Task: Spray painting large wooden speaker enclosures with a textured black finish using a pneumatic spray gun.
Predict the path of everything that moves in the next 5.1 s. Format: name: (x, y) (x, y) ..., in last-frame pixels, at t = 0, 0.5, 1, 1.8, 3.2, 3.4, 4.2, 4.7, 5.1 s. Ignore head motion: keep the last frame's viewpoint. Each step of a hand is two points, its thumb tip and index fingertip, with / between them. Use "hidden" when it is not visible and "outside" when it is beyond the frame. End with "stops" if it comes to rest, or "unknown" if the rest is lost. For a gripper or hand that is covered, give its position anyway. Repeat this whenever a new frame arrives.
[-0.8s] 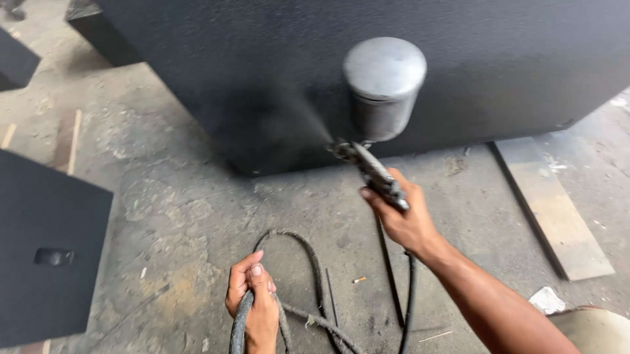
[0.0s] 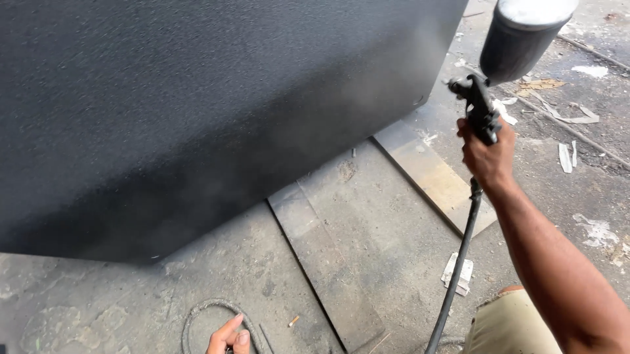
spray gun with metal paint cup: (497, 74) (507, 68) (274, 187) (120, 223) (548, 32) (503, 47) (137, 216) outside (254, 158)
gray air hose: outside (231, 334) outside outside (240, 325) (226, 339) outside outside outside
right hand: (462, 122)/(466, 122) (477, 108)/(482, 108) (277, 241)/(286, 236) (145, 276)/(159, 269) (515, 59)/(524, 57) (474, 92)/(478, 91) (159, 276)/(170, 270) (45, 316)/(61, 305) (254, 224)/(268, 222)

